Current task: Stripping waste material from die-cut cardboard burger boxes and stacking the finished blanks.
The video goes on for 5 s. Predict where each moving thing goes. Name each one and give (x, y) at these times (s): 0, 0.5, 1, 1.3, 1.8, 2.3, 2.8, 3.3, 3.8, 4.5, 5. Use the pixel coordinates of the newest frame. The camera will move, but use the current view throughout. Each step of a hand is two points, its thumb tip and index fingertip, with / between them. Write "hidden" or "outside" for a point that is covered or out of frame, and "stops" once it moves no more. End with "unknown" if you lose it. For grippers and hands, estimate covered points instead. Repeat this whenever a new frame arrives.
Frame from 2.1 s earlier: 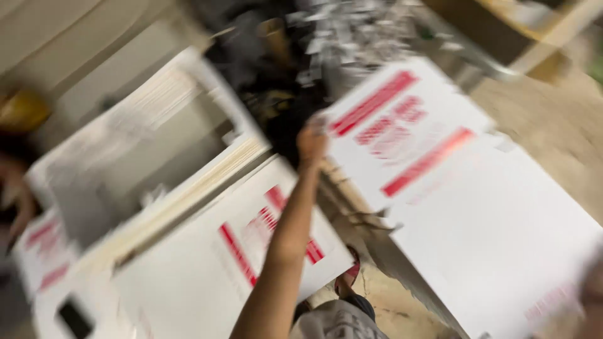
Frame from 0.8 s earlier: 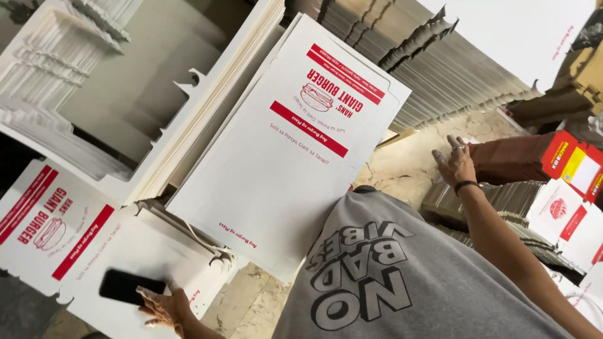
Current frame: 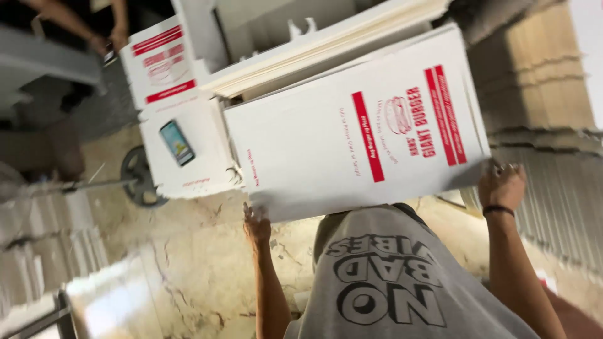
batch of die-cut burger box sheets: (356, 127) (371, 127) (341, 130) (340, 130) (342, 130) (347, 134) (350, 133) (346, 131) (346, 157) (362, 156) (347, 159)
left hand: (261, 206)/(245, 203) (271, 216)/(268, 214) (279, 206)/(260, 211) (274, 208)/(255, 207) (304, 233)/(313, 232) (333, 206)/(342, 211) (313, 195)/(316, 188) (294, 200)/(296, 188) (263, 225)/(259, 214) (259, 243)/(260, 226) (357, 106)/(355, 83)
right hand: (487, 160)/(492, 173) (489, 162)/(496, 155) (488, 156)/(498, 155) (489, 144)/(493, 148) (485, 153)/(488, 147) (489, 138)/(486, 136) (522, 145)/(515, 160) (479, 160)/(461, 156) (465, 183)/(462, 180) (478, 191)/(485, 180) (491, 177)/(507, 177)

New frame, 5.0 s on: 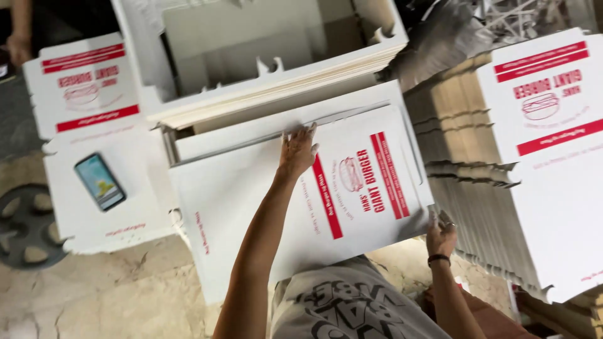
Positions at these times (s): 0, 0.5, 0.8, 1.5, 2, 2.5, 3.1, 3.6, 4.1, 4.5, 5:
batch of die-cut burger box sheets: (303, 198) (310, 189) (309, 186) (322, 189) (319, 197) (315, 193) (316, 190) (307, 192) (307, 205) (304, 151) (290, 141)
left hand: (315, 147)/(312, 126) (322, 143)/(318, 115) (322, 140)/(322, 120) (274, 152)/(266, 136) (260, 155)/(248, 148) (191, 163)/(179, 156) (195, 271)/(183, 255) (212, 280)/(211, 271) (133, 283)/(146, 268) (56, 176)/(77, 170) (83, 161)/(100, 149)
right hand: (431, 210)/(442, 208) (361, 114)/(358, 102) (352, 111)/(357, 109) (359, 117)/(359, 114) (355, 118)/(368, 116) (362, 126)/(364, 114) (441, 212)/(445, 208) (422, 238)/(424, 212) (491, 179)/(454, 177) (513, 68)/(508, 84) (499, 44)/(477, 67)

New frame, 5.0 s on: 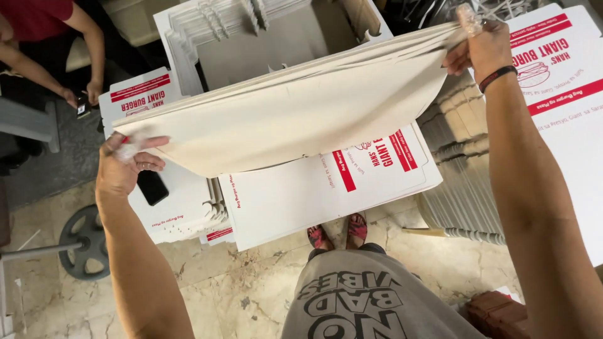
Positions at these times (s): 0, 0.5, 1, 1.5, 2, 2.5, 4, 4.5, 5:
batch of die-cut burger box sheets: (292, 113) (295, 103) (287, 118) (282, 120) (306, 133) (292, 113) (299, 152) (320, 191) (329, 202)
few die-cut burger box sheets: hidden hidden hidden hidden hidden (302, 160) hidden hidden (450, 94)
left hand: (141, 133)/(152, 131) (163, 133)/(161, 128) (165, 130)/(148, 120) (156, 145)/(135, 121) (254, 128)/(251, 118) (266, 128)/(262, 138) (274, 149)/(269, 140) (311, 224)/(313, 216) (340, 258)/(336, 243)
right hand: (458, 15)/(446, 39) (453, 39)/(476, 45) (455, 60)/(452, 51) (451, 73)/(462, 52) (444, 83)/(491, 29) (325, 142)/(321, 119) unknown

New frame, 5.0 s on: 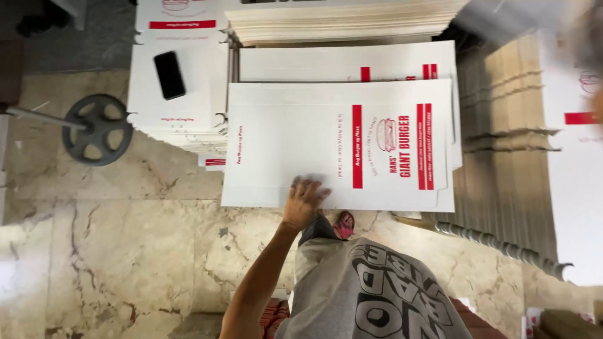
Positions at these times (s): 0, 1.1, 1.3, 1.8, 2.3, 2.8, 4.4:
batch of die-cut burger box sheets: (337, 144) (329, 135) stops
few die-cut burger box sheets: (528, 24) (332, 141) stops
thin white cardboard waste strip: hidden (336, 60) (331, 59) (347, 48) (319, 67) (470, 129) (367, 137)
left hand: (328, 205)/(329, 190) (227, 175)/(212, 164) (229, 161)/(215, 149) (258, 147)/(261, 139) (328, 163)/(336, 152) (304, 157)/(291, 173) (358, 166)/(353, 116)
right hand: (557, 143)/(552, 155) (382, 192)/(391, 167) (436, 174)/(456, 168) (453, 168)/(458, 169) (478, 152)/(475, 152) (452, 168)/(456, 176) (368, 191)/(363, 210)

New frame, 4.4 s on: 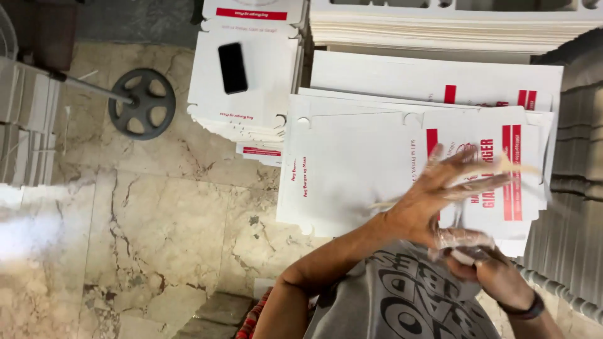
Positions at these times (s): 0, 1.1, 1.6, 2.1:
thin white cardboard waste strip: (471, 188) (525, 56) (426, 146) (521, 188)
left hand: (482, 239)/(494, 188) (410, 131)/(409, 141) (437, 162)/(433, 159) (527, 194)/(519, 211)
right hand: (465, 249)/(456, 268) (512, 132)/(588, 111) (454, 187)/(453, 186) (495, 233)/(495, 226)

